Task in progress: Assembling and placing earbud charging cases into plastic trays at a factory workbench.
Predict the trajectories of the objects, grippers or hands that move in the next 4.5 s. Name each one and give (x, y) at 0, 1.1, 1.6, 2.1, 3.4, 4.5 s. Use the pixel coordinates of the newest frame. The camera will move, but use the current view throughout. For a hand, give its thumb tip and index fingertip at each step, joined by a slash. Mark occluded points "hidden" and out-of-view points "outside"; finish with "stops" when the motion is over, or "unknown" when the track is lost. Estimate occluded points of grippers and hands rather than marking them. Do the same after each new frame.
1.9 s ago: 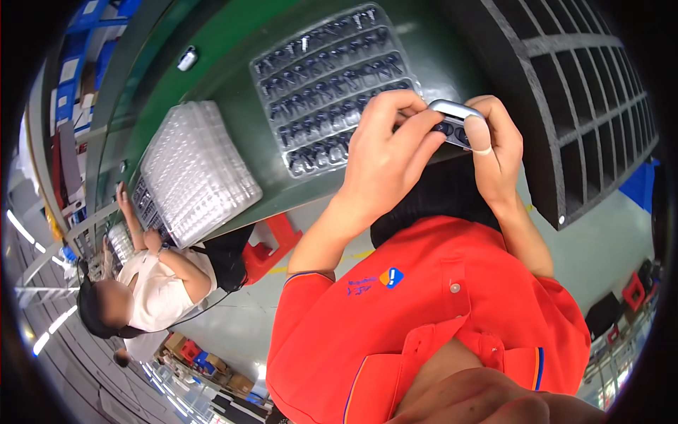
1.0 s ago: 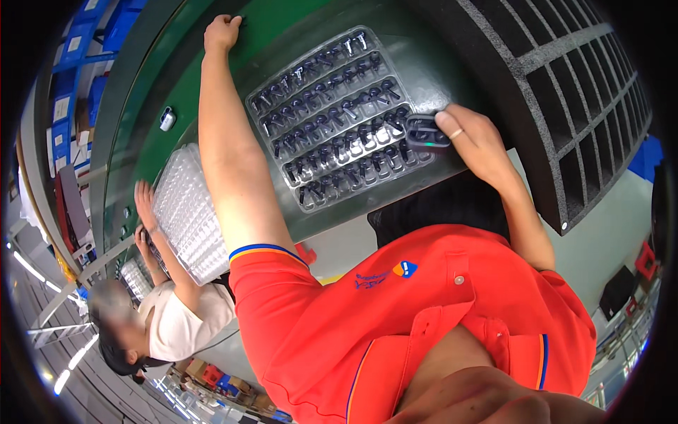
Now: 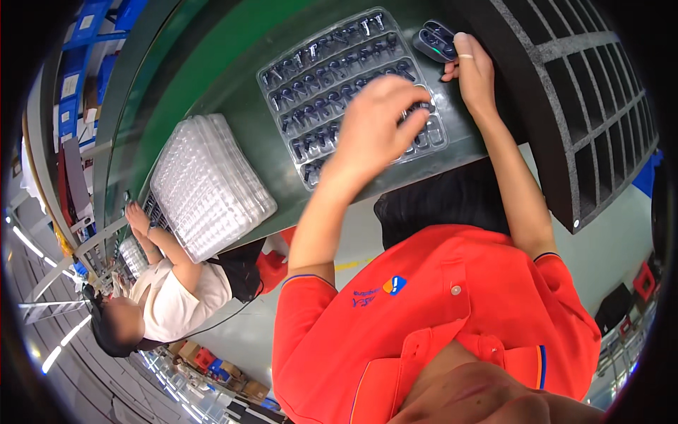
silver-blue earbud charging case: (436, 41) outside (244, 6) (406, 19) (218, 43) hidden
clear plastic tray full of dark earbuds: (345, 98) (345, 98) (345, 98) (345, 98) (348, 109) (347, 111)
left hand: (423, 112)/(423, 98) outside (228, 3)/(222, 9) (404, 30)/outside (364, 104)/(343, 67) (366, 124)/(333, 88)
right hand: (458, 33)/(447, 51) (383, 90)/(374, 54) (392, 100)/(384, 71) (445, 30)/(420, 34) (378, 94)/(363, 57) (365, 100)/(350, 59)

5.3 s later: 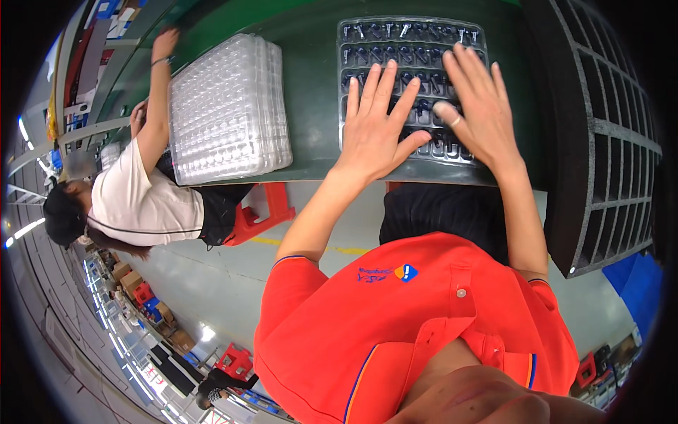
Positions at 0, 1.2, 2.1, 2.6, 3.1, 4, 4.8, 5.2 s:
clear plastic tray full of dark earbuds: (415, 90) (416, 90) (411, 87) (405, 91) (419, 141) stops
clear plastic tray with pink dot: (222, 109) (222, 109) (222, 109) (221, 117) (194, 91) (420, 65) (409, 87) (412, 75)
left hand: (423, 136)/(417, 82) (414, 160)/(403, 105) (412, 174)/(410, 128) (272, 144)/(253, 134) (226, 142)/(217, 144) (343, 64)/(327, 52) (316, 74)/(304, 54) (320, 62)/(305, 45)
right hand: (439, 101)/(450, 54) (456, 104)/(450, 67) (432, 161)/(424, 120) (473, 122)/(477, 90) (310, 135)/(295, 116) (501, 100)/(503, 79) (512, 88)/(509, 61) (507, 81)/(511, 54)

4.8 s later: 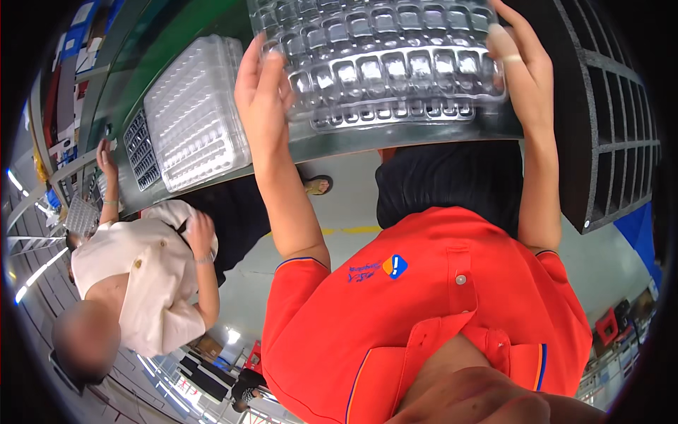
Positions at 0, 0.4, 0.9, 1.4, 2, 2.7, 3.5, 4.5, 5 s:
clear plastic tray with pink dot: (379, 48) (381, 34) (270, 16) (343, 36) (383, 31) (392, 54) (391, 53) (380, 32) (380, 32)
black foam compartment tray: (614, 106) (614, 106) (614, 106) (614, 106) (614, 106) (614, 106) (614, 106) (613, 94) (605, 63)
left hand: (274, 53)/(261, 37) (277, 39)/(261, 27) (314, 21)/(236, 27) (204, 37)/(138, 27) (301, 52)/(283, 48) (324, 89)/(301, 76) (323, 82)/(308, 63) unknown
right hand: (492, 29)/(484, 2) (485, 22)/outside outside (519, 10)/outside (476, 39)/(474, 13) (477, 70)/(477, 43) (477, 75)/(479, 42) unknown

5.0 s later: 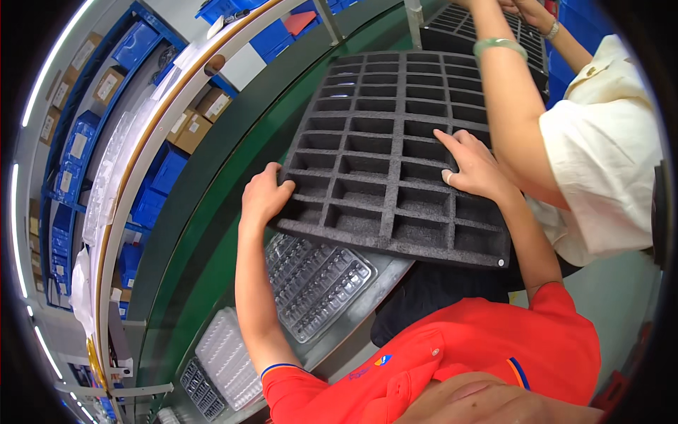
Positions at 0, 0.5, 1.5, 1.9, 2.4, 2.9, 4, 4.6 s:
silver-blue earbud charging case: hidden hidden (329, 158) (331, 194) (305, 253) (206, 254) (183, 317) (183, 317)
silver-blue earbud charging case: hidden (329, 149) (329, 149) (329, 149) (329, 149) (329, 149) (331, 150) (303, 153)
left hand: (288, 187)/(279, 169) (411, 243)/(392, 227) (337, 162)/(321, 151) (361, 199)/(340, 174) (336, 255)/(303, 239) (217, 251)/(202, 251) (336, 149)/(330, 146) (327, 160)/(310, 147)
right hand: (450, 172)/(441, 132) (462, 110)/(439, 102) (356, 162)/(351, 147) (366, 201)/(356, 185) (332, 247)/(316, 235) (251, 251)/(251, 245) (354, 138)/(344, 134) (341, 152)/(345, 148)

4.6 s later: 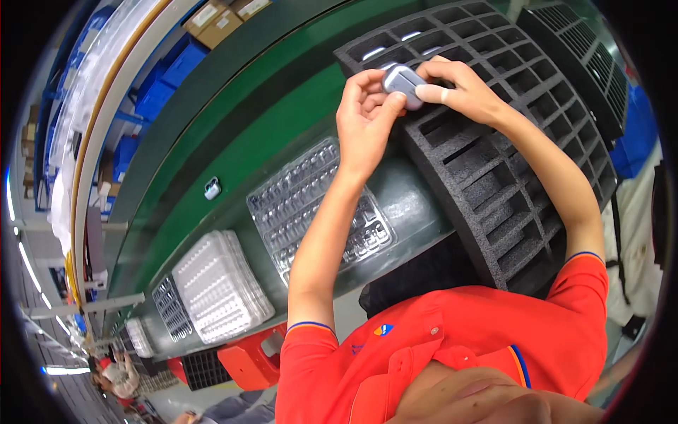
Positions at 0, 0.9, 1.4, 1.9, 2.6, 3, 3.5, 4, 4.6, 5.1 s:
silver-blue earbud charging case: (404, 85) (201, 197) (226, 170) (186, 218) stops
silver-blue earbud charging case: (385, 67) (385, 67) (385, 67) (385, 67) (387, 71) (398, 46) (368, 146) (314, 147) (241, 127) (287, 120)
left hand: (402, 97)/(383, 73) (258, 171)/(234, 147) (250, 162)/(236, 150) (263, 195)/(251, 187) (421, 112)/(420, 110) (414, 89)/(366, 64) (376, 158)/(339, 123) (315, 156)/(306, 157) (250, 123)/(249, 119) (267, 190)/(267, 186)
right hand: (420, 95)/(421, 90) (255, 144)/(261, 135) (266, 191)/(267, 187) (268, 184)/(263, 183) (397, 69)/(394, 60) (410, 48)/(405, 42) (390, 133)/(373, 103) (340, 126)/(335, 122) (270, 115)/(259, 103) (303, 111)/(297, 102)

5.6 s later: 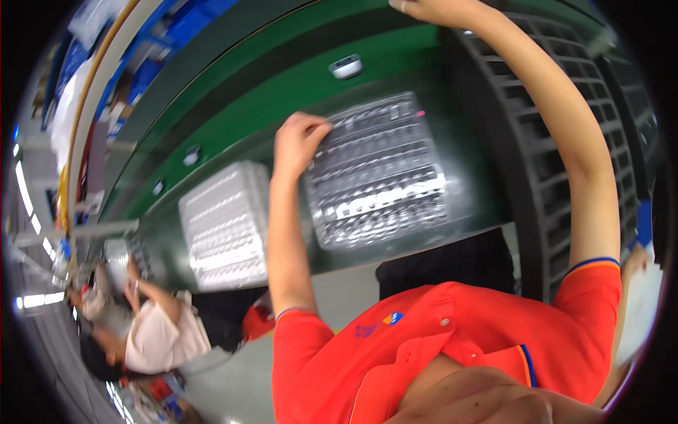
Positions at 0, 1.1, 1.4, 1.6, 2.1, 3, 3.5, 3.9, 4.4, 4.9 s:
silver-blue earbud charging case: hidden (472, 69) (465, 109) (452, 121) (343, 44) (306, 68) stops
silver-blue earbud charging case: (517, 33) (517, 33) (517, 33) (517, 33) (517, 33) (517, 33) (517, 33) (517, 33) (520, 35) (474, 108)
left hand: (327, 128)/(324, 123) (477, 84)/(435, 37) (464, 134)/(424, 67) (456, 136)/(424, 82) (351, 47)/(334, 28) (308, 97)/(308, 89) (348, 158)/(335, 125) unknown
right hand: (397, 0)/outside (483, 72)/(481, 74) (474, 82)/(470, 104) (453, 124)/(452, 102) (396, 82)/(396, 75) (339, 119)/(343, 116) (486, 2)/outside (514, 35)/(512, 32) (508, 40)/(509, 37) (470, 81)/(465, 83)

